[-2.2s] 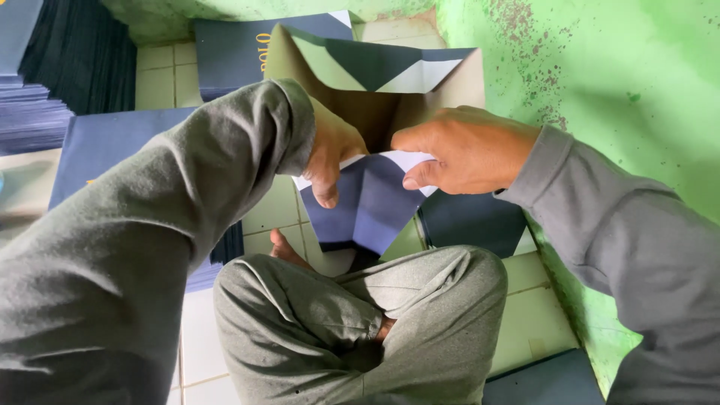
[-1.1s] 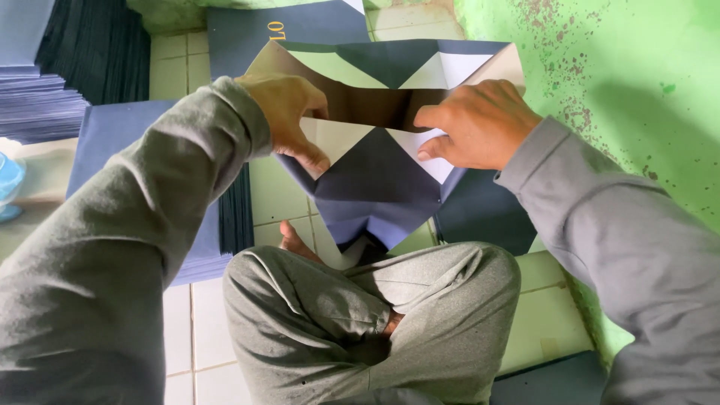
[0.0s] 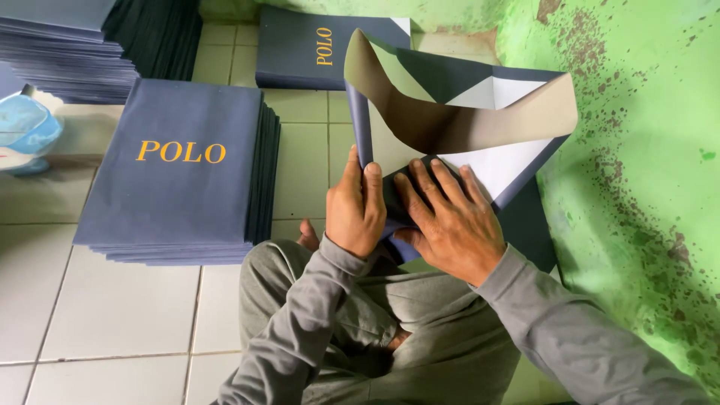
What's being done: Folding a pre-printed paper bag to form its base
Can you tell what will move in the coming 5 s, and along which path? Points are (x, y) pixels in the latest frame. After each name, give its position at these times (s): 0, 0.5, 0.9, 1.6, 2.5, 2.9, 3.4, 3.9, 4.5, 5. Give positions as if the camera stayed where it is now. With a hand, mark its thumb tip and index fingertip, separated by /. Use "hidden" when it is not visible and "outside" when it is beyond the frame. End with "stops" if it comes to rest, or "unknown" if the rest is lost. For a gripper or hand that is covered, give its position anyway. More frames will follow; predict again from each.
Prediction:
navy POLO paper bag: (444, 137) (451, 140) (454, 144) (464, 139) (423, 165) (399, 119) (394, 113) (400, 111) (414, 109) (440, 119)
left hand: (372, 166)/(360, 148) (366, 125)/(361, 129) (365, 113)/(357, 138) (377, 146)/(371, 164) (350, 177)/(345, 188) (310, 127)/(297, 148) (436, 190)/(428, 165) (430, 178)/(426, 168) (408, 190)/(405, 159) (388, 167)/(382, 137)
right hand: (391, 231)/(396, 176) (393, 235)/(396, 179) (396, 238)/(401, 184) (400, 194)/(393, 160) (380, 83)/(380, 91) (468, 164)/(456, 146) (453, 153)/(451, 137) (467, 149)/(465, 155) (469, 153)/(477, 156) (443, 176)/(464, 160)

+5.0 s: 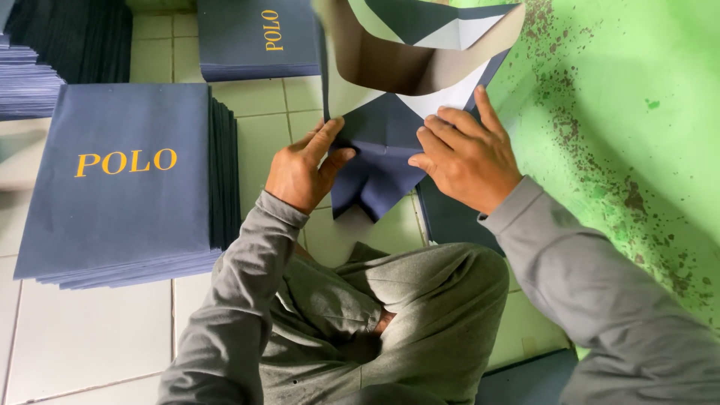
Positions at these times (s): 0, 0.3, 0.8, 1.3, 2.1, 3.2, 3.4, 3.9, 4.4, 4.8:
navy POLO paper bag: (396, 96) (398, 98) (402, 98) (399, 104) (422, 102) (409, 126) (405, 126) (402, 136) (408, 138) (402, 133)
left hand: (349, 152)/(339, 121) (349, 149)/(339, 127) (367, 149)/(366, 129) (357, 149)/(364, 136) (362, 164)/(358, 165) (401, 155)/(350, 160) (401, 147)/(362, 161) (396, 137)/(352, 172) (400, 130)/(365, 151) (361, 129)/(338, 160)
right hand: (405, 155)/(425, 136) (407, 147)/(419, 130) (376, 144)/(382, 131) (412, 149)/(426, 139) (407, 150)/(412, 143) (422, 94)/(437, 105) (424, 88)/(435, 96) (419, 104)/(434, 115) (418, 120)/(437, 125) (488, 135)/(412, 122)

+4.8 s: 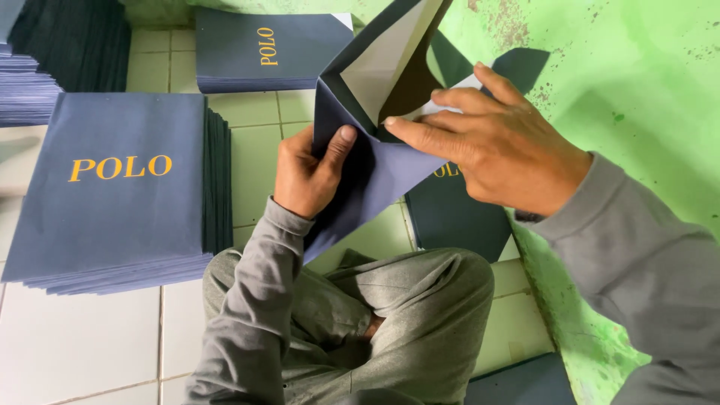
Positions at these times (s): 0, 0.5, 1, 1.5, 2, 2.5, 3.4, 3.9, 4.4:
navy POLO paper bag: (388, 135) (421, 174) (432, 171) (439, 140) (407, 196) (396, 191) (397, 160) (367, 157) (353, 166)
left hand: (350, 132)/(329, 161) (379, 186)/(388, 182) (405, 181)/(410, 175) (395, 168)/(417, 155) (371, 175)/(357, 188) (309, 146)/(314, 154) (259, 76)/(285, 118) (280, 100)/(259, 66) (336, 242)/(312, 201)
right hand: (466, 137)/(396, 124) (423, 147)/(431, 136) (418, 151)/(433, 128) (414, 163)/(418, 153) (362, 166)/(386, 163) (372, 135)/(393, 118) (459, 121)/(449, 89) (423, 138)/(443, 160) (411, 220)/(408, 184)

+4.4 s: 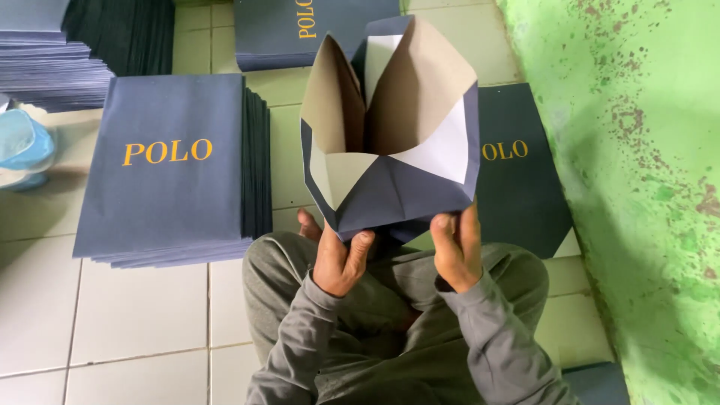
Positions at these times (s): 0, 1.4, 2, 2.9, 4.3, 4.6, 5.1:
navy POLO paper bag: (388, 152) (405, 128) (404, 118) (395, 112) (397, 145) (397, 153) (390, 151)
left hand: (368, 233)/(344, 188) (355, 198)/(345, 168) (354, 169)/(349, 157) (386, 149)/(351, 150) (373, 160)/(368, 127) (380, 174)/(374, 132) (391, 178)/(381, 132)
right hand: (451, 215)/(450, 173) (403, 189)/(411, 171) (408, 175)/(404, 172) (406, 111)/(417, 120) (441, 144)/(430, 127) (424, 163)/(415, 132) (407, 178)/(397, 135)

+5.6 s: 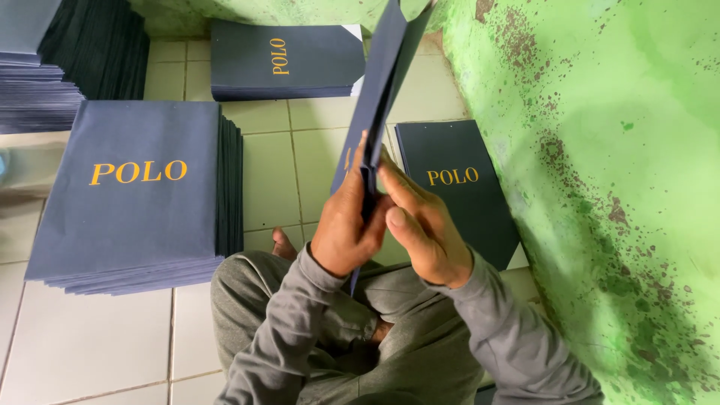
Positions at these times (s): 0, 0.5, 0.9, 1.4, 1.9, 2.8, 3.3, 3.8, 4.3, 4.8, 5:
navy POLO paper bag: (371, 152) (443, 203) (443, 193) (425, 183) (406, 216) (427, 226) (417, 224) (428, 253) (426, 254) (418, 272) (414, 265)
left hand: (383, 207)/(365, 149) (402, 205)/(408, 167) (377, 206)/(396, 186) (389, 156)/(382, 169) (381, 149)/(351, 171) (407, 178)/(415, 185) (380, 167)/(366, 188) (405, 206)/(413, 213) (450, 301)/(450, 197) (403, 252)/(438, 205) (400, 257)/(437, 204)
right hand: (389, 207)/(370, 152) (404, 166)/(418, 157) (429, 158)/(441, 142) (461, 163)/(492, 164) (507, 144)/(529, 140) (460, 161)/(497, 63) (587, 171)/(583, 105) (553, 175)/(553, 126) (467, 212)/(480, 156) (454, 208)/(461, 173) (472, 219)/(479, 200)

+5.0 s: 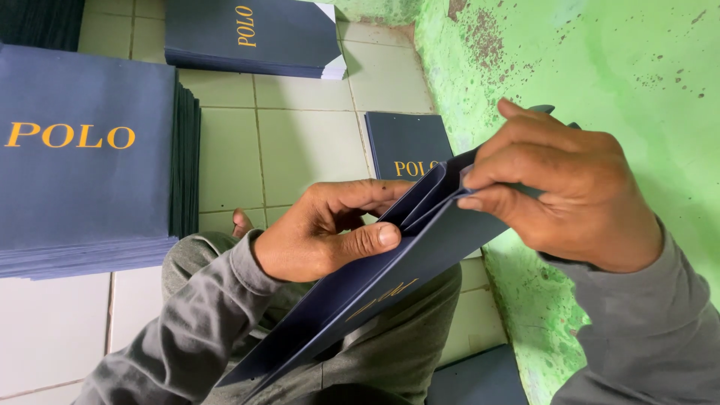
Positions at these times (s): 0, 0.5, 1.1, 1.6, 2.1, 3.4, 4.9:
navy POLO paper bag: (405, 247) (399, 260) (409, 251) (411, 247) (420, 242) (426, 261) (438, 228)
left hand: (395, 237)/(429, 188) (411, 243)/(400, 242) (398, 201)/(407, 165) (427, 207)/(422, 143) (424, 210)/(416, 187) (419, 235)/(447, 192) (407, 207)/(428, 184)
right hand: (462, 204)/(471, 185) (507, 212)/(498, 191) (522, 222)/(508, 210) (505, 224)/(492, 210) (487, 218)/(464, 209) (446, 219)/(448, 180) (483, 141)/(502, 137)

